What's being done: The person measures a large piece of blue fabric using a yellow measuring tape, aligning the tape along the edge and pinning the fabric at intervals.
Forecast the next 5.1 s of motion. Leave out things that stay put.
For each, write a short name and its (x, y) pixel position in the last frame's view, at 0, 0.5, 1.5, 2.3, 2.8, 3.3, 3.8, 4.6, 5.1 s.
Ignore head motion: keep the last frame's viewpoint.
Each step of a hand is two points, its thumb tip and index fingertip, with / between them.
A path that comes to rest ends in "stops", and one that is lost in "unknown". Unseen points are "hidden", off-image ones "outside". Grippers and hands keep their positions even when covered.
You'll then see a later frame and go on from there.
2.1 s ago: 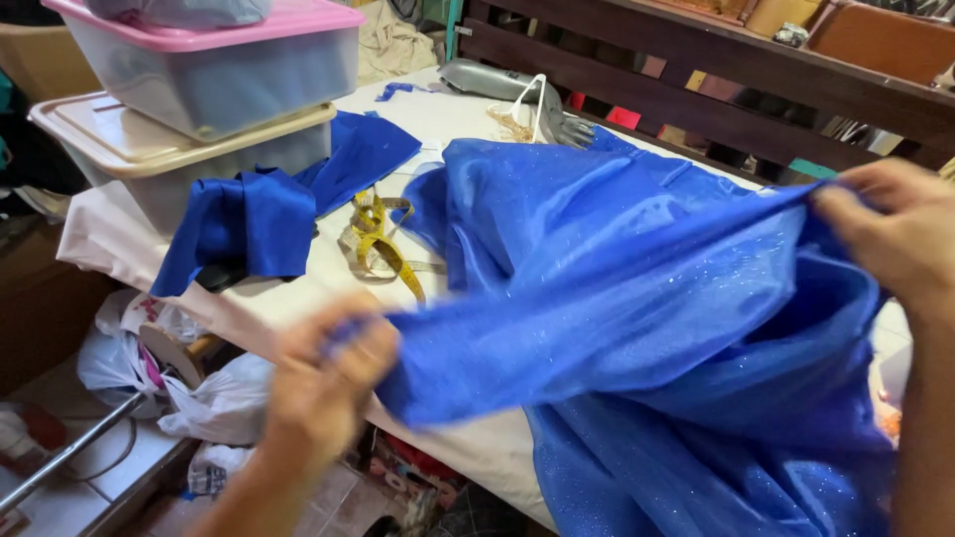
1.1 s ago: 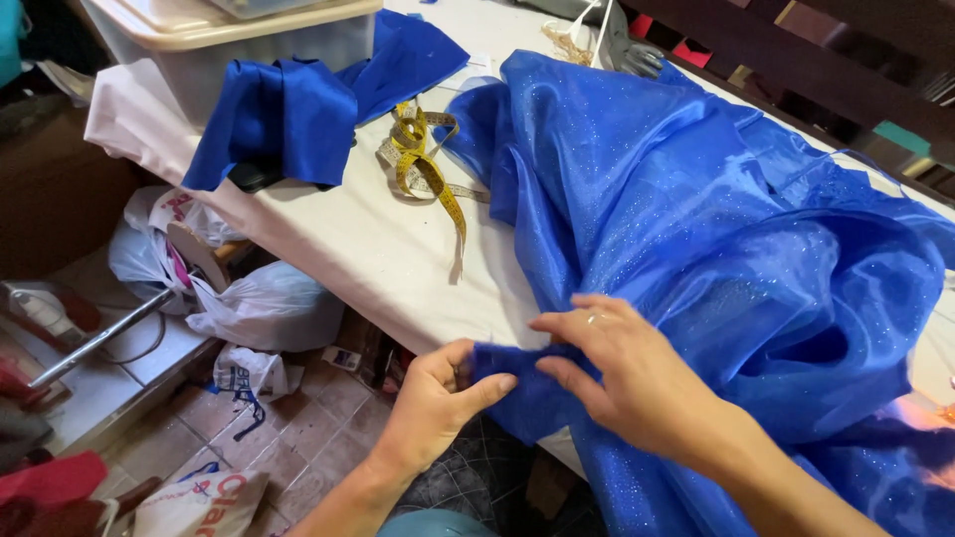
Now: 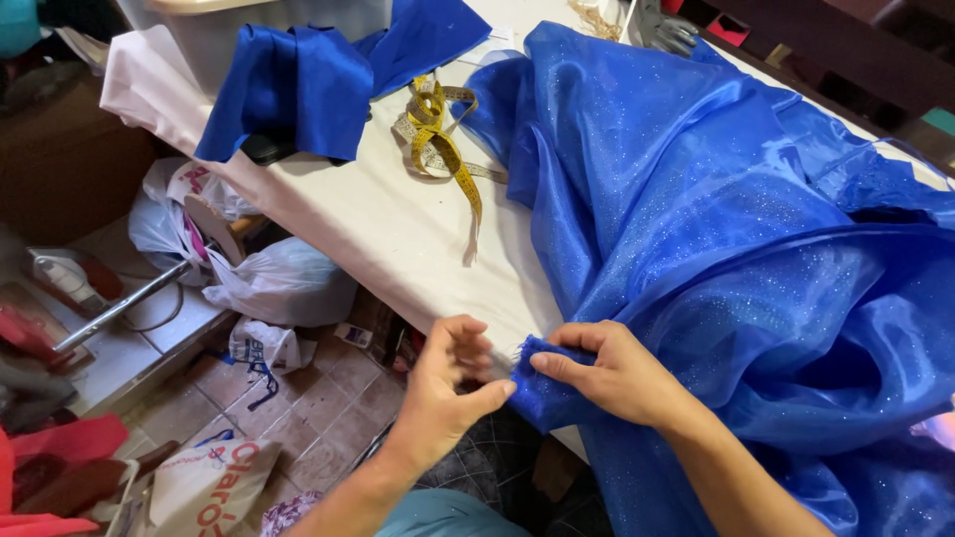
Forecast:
left hand: (512, 386)/(485, 337) (505, 375)/(507, 352) (485, 376)/(486, 374) (467, 375)/(471, 375) (454, 368)/(445, 369) (460, 365)/(454, 363) (497, 341)/(498, 344) (502, 345)/(496, 355) (500, 340)/(498, 347)
right hand: (533, 359)/(551, 378) (532, 362)/(547, 379) (530, 364)/(538, 378) (525, 366)/(536, 379) (524, 367)/(533, 379) (523, 367)/(530, 379) (519, 366)/(518, 366) (518, 369)/(524, 374) (515, 367)/(511, 366)

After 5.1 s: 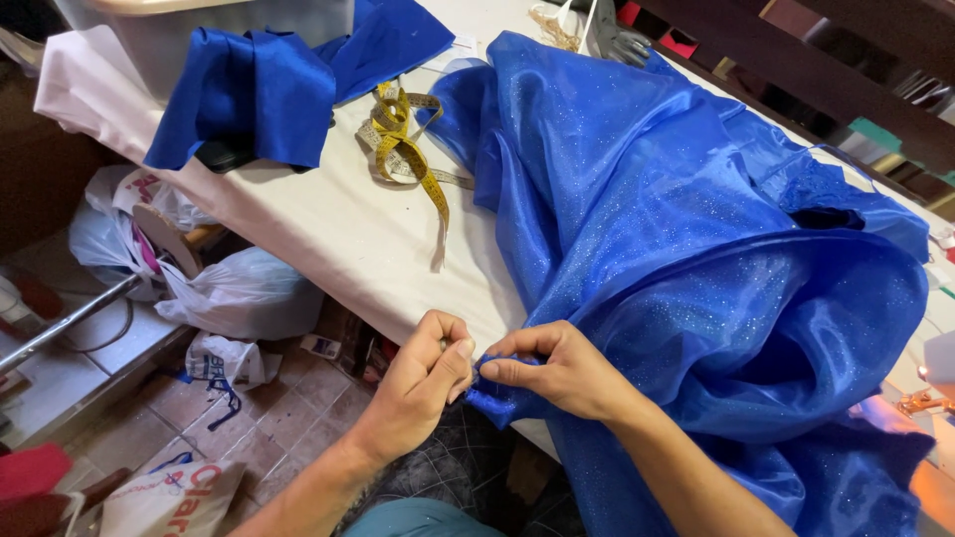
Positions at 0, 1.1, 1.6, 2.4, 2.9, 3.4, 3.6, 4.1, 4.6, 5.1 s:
large glittery blue fabric: (680, 239) (681, 239) (680, 239) (695, 240) (693, 240) (700, 240) stops
left hand: (469, 345)/(466, 351) (446, 333)/(447, 341) (483, 390)/(453, 404) (498, 396)/(455, 406) (498, 376)/(454, 401) (496, 376)/(458, 402) (493, 369)/(455, 399) (482, 361)/(444, 392) (477, 361)/(446, 391) (474, 359)/(442, 389)
right hand: (484, 371)/(480, 370) (496, 368)/(505, 369) (501, 396)/(491, 362) (500, 385)/(510, 390) (525, 380)/(526, 383) (503, 382)/(517, 391) (508, 376)/(514, 384) (515, 372)/(518, 377) (541, 377)/(519, 356) (515, 369)/(501, 360)

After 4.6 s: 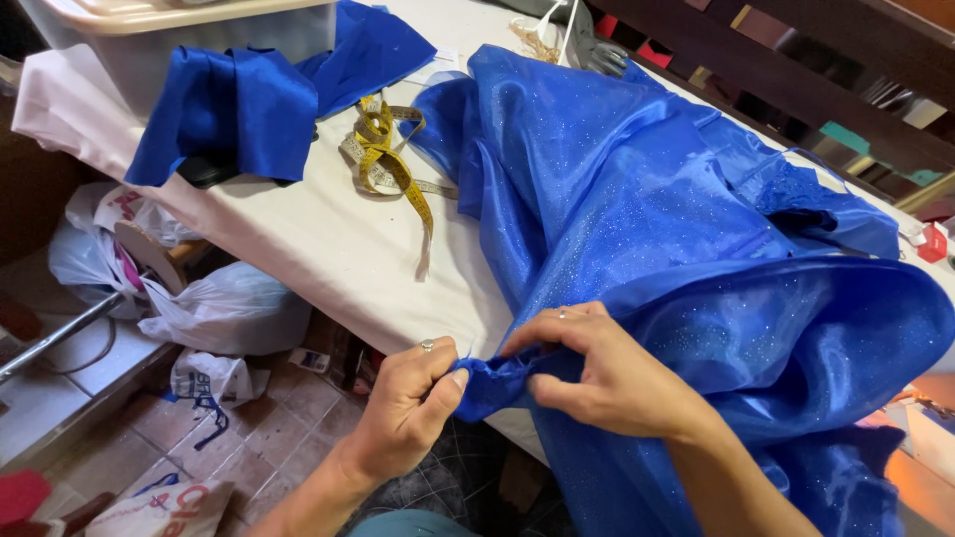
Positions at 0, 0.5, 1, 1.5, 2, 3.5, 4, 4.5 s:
left hand: (464, 370)/(434, 401) (460, 368)/(429, 399) (451, 365)/(419, 395) (427, 365)/(439, 371) (442, 367)/(397, 398) (443, 358)/(400, 394) (453, 363)/(400, 390) (454, 357)/(400, 384)
right hand: (527, 384)/(504, 364) (501, 377)/(487, 368) (494, 381)/(480, 363) (466, 373)/(471, 374) (453, 379)/(463, 389) (458, 379)/(469, 386) (476, 387)/(482, 391) (489, 385)/(484, 386)

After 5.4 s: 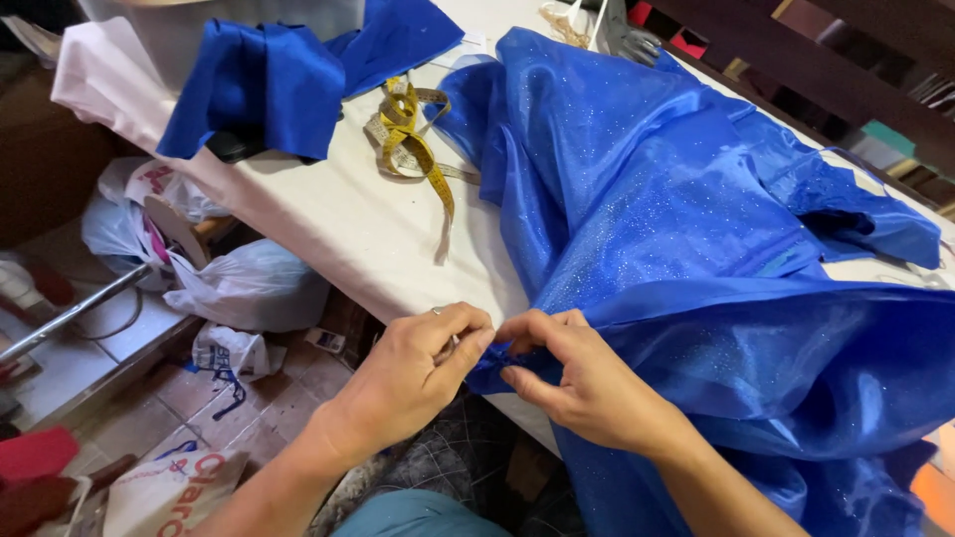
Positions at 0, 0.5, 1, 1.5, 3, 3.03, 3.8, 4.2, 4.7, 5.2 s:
left hand: (485, 337)/(490, 347) (481, 365)/(485, 371) (487, 347)/(483, 360) (487, 345)/(478, 358) (503, 349)/(498, 362) (502, 349)/(498, 362) (498, 351)/(492, 362) (499, 365)/(502, 360) (503, 351)/(503, 358) (498, 349)/(498, 358)
right hand: (508, 376)/(496, 348) (507, 375)/(502, 364) (529, 357)/(533, 355) (523, 354)/(522, 355) (547, 365)/(538, 349) (540, 371)/(528, 347) (533, 357)/(532, 359) (559, 379)/(544, 365) (569, 359)/(571, 359) (538, 361)/(534, 358)

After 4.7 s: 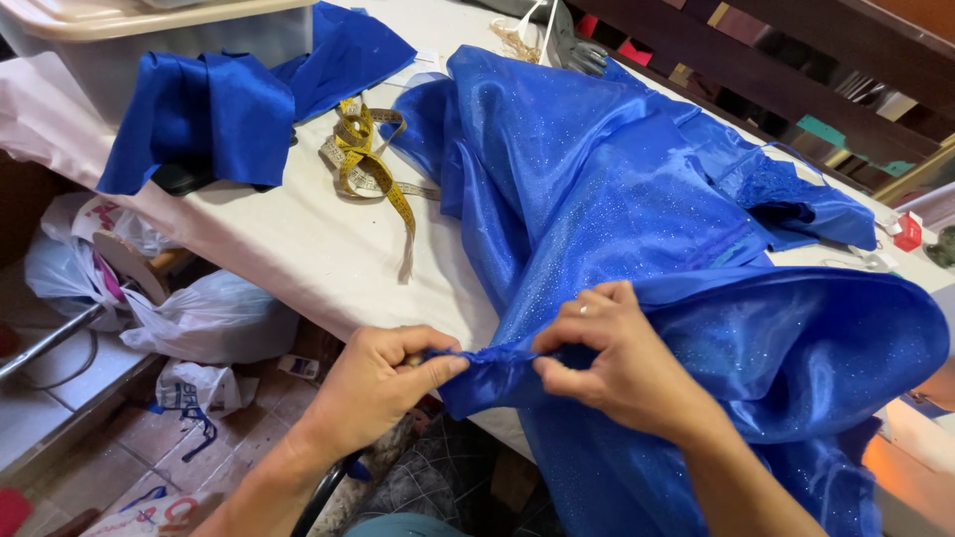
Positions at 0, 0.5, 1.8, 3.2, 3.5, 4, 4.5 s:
left hand: (467, 368)/(468, 374) (462, 366)/(463, 374) (444, 357)/(447, 359) (428, 361)/(434, 360) (423, 358)/(428, 360) (416, 361)/(419, 358) (393, 358)/(395, 351)
right hand: (532, 369)/(533, 369) (501, 374)/(497, 371) (555, 362)/(546, 359) (533, 372)/(526, 361) (555, 354)/(542, 352) (533, 358)/(526, 353) (591, 360)/(581, 313)

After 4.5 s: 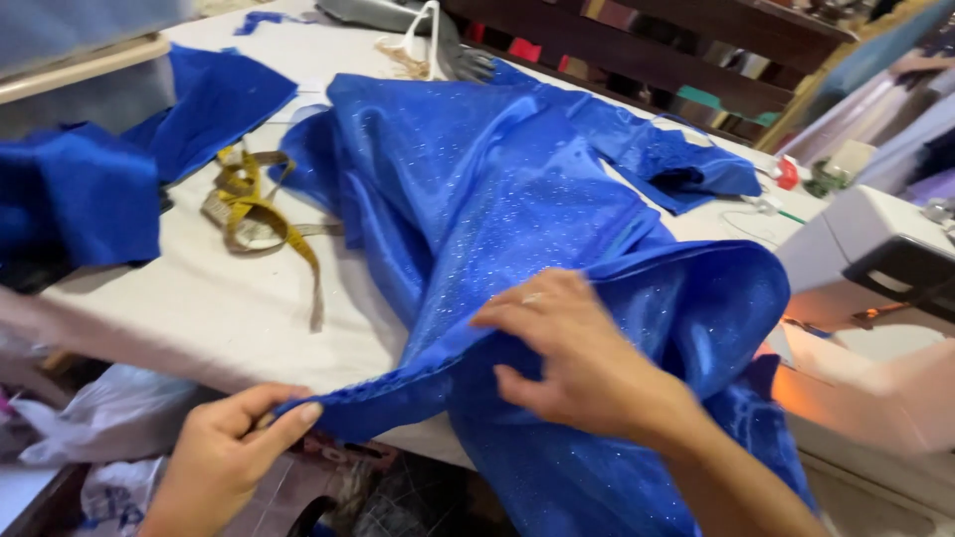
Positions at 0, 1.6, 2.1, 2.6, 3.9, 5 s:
large glittery blue fabric: (560, 251) (520, 233) (446, 186) (428, 200) (407, 233) (417, 227)
right hand: (498, 373)/(478, 329) (471, 100)/(465, 84) (493, 292)/(500, 198) (650, 163)/(640, 158) outside outside

